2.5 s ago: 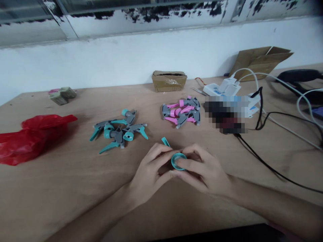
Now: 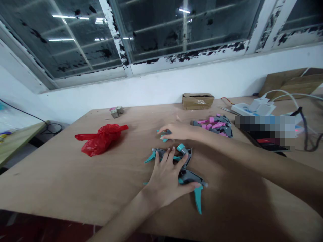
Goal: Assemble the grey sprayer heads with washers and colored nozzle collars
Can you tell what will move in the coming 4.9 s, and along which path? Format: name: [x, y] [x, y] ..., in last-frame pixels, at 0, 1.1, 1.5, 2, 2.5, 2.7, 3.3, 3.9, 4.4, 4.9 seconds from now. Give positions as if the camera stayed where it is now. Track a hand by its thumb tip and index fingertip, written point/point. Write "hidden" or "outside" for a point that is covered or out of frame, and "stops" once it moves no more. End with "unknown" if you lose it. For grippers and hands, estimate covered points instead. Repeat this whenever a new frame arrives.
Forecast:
grey and teal sprayer head: [185, 155] [204, 155] [216, 172] [223, 164] [220, 164] [216, 163] [218, 162] [216, 162] [213, 162] [218, 165]
grey and teal sprayer head: [193, 182] [167, 156] [167, 150] stops
grey and teal sprayer head: [157, 155] [143, 143] [140, 143] stops
left hand: [201, 189]/[189, 155] [166, 160]/[161, 147] [177, 162]/[179, 148] [223, 170]/[224, 163] [222, 171]/[228, 165] [218, 170]/[224, 163] [224, 178]/[224, 159] [216, 166]/[224, 158] [214, 170]/[223, 157] [218, 173]/[235, 164]
right hand: [163, 138]/[159, 135] [207, 151]/[211, 145] [217, 170]/[212, 153] [229, 166]/[221, 156] [224, 174]/[222, 160] [223, 175]/[218, 161] [223, 174]/[219, 166] [218, 172]/[215, 163] [222, 171]/[216, 164] [224, 173]/[220, 174]

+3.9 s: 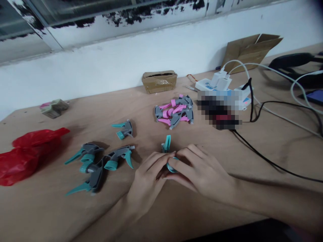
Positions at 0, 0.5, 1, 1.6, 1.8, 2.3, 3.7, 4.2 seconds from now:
left hand: [169, 167]/[177, 157] [169, 170]/[176, 155] [171, 175]/[186, 162] [171, 172]/[180, 156] [176, 176]/[184, 160] [174, 173]/[182, 158] [173, 171]/[182, 157] [171, 170]/[181, 158]
right hand: [169, 177]/[169, 163] [173, 174]/[169, 165] [176, 174]/[174, 175] [175, 178]/[173, 169] [179, 166]/[177, 158] [173, 170]/[174, 136] [174, 170]/[162, 150] [173, 178]/[163, 152]

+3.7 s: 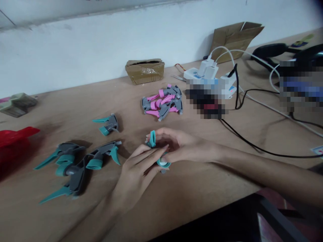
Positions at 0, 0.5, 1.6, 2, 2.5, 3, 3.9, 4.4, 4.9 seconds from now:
grey and teal sprayer head: [160, 155] [162, 153] [157, 159] [163, 150] [165, 151] [163, 150] [158, 137] [162, 146] [164, 145]
white washer: hidden hidden [159, 167] [165, 160] hidden hidden hidden hidden [149, 148]
left hand: [162, 164]/[171, 148] [160, 163]/[170, 150] [164, 170]/[161, 156] [160, 168]/[166, 153] [163, 166]/[168, 156] [162, 170]/[167, 155] [146, 151]/[149, 153] [154, 156]/[157, 158] [145, 149]/[143, 150]
right hand: [163, 163]/[150, 144] [162, 171]/[150, 146] [159, 147]/[149, 153] [161, 139]/[161, 145] [164, 141]/[162, 144] [163, 142]/[163, 143] [160, 146]/[164, 120] [159, 156]/[156, 148] [157, 158]/[157, 145]

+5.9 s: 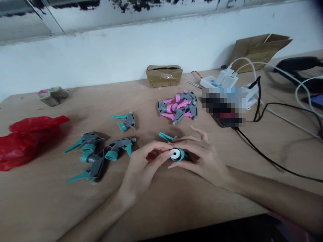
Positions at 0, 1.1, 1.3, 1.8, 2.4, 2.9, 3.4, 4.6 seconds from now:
grey and teal sprayer head: [178, 150] [178, 152] [178, 152] [179, 153] [177, 149] [180, 148] [175, 146] [143, 121]
grey and teal sprayer head: [121, 147] [121, 147] [121, 147] [121, 147] [121, 147] [121, 147] [121, 147] [114, 159]
left hand: [169, 153]/[173, 149] [170, 157]/[172, 154] [172, 159]/[172, 159] [173, 159]/[174, 158] [170, 156]/[172, 156] [171, 155]/[174, 155] [167, 154]/[171, 153] [179, 195]/[189, 186]
right hand: [172, 165]/[170, 150] [172, 168]/[171, 151] [171, 168]/[170, 152] [172, 168]/[170, 152] [169, 163]/[169, 152] [172, 157]/[173, 146] [170, 162]/[172, 141] [114, 172]/[104, 156]

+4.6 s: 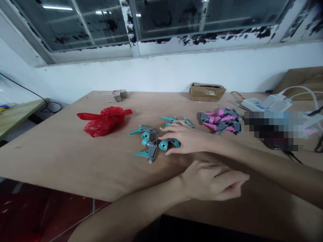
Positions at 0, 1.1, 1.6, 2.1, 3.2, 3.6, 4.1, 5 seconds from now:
grey and teal sprayer head: [170, 143] [228, 150] [230, 152] [228, 153] [228, 154] [229, 151] [229, 152] [228, 154]
white washer: hidden [223, 146] [221, 148] [218, 149] [218, 152] [217, 148] [209, 139] [221, 150]
left hand: [236, 181]/[245, 178] [217, 148]/[221, 146] [215, 152]/[223, 149] [211, 146]/[216, 150] [214, 148]/[215, 153] [210, 144]/[212, 149] [205, 143]/[205, 135] [219, 152]/[221, 153]
right hand: [168, 154]/[160, 140] [224, 154]/[223, 143] [223, 153]/[224, 144] [218, 156]/[220, 147] [218, 159]/[220, 149] [220, 152]/[223, 144] [221, 155]/[226, 146] [219, 159]/[225, 149]

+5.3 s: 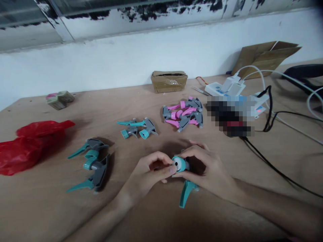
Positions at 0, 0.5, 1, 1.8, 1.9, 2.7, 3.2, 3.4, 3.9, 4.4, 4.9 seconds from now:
grey and teal sprayer head: [185, 168] [185, 170] [185, 169] [184, 165] [183, 163] [135, 153] [136, 146] stops
grey and teal sprayer head: [98, 175] [98, 175] [98, 175] [98, 175] [98, 175] [102, 178] [162, 187] [187, 169] [191, 169] [193, 171] [193, 174]
left hand: [177, 168]/[173, 168] [174, 170]/[176, 168] [172, 170]/[173, 171] [172, 166]/[173, 166] [170, 165]/[172, 165] [101, 171]/[90, 174] [172, 190]/[154, 181] [202, 185]/[188, 172] [188, 174]/[188, 165] [187, 175]/[191, 165] [190, 177]/[190, 168]
right hand: [176, 175]/[182, 162] [177, 178]/[179, 163] [178, 174]/[177, 160] [176, 173]/[175, 160] [174, 171]/[174, 158] [118, 152]/[117, 140] [164, 205]/[162, 182] [185, 176]/[188, 171] [185, 173]/[180, 157] [185, 175]/[179, 159] [184, 179]/[177, 165]

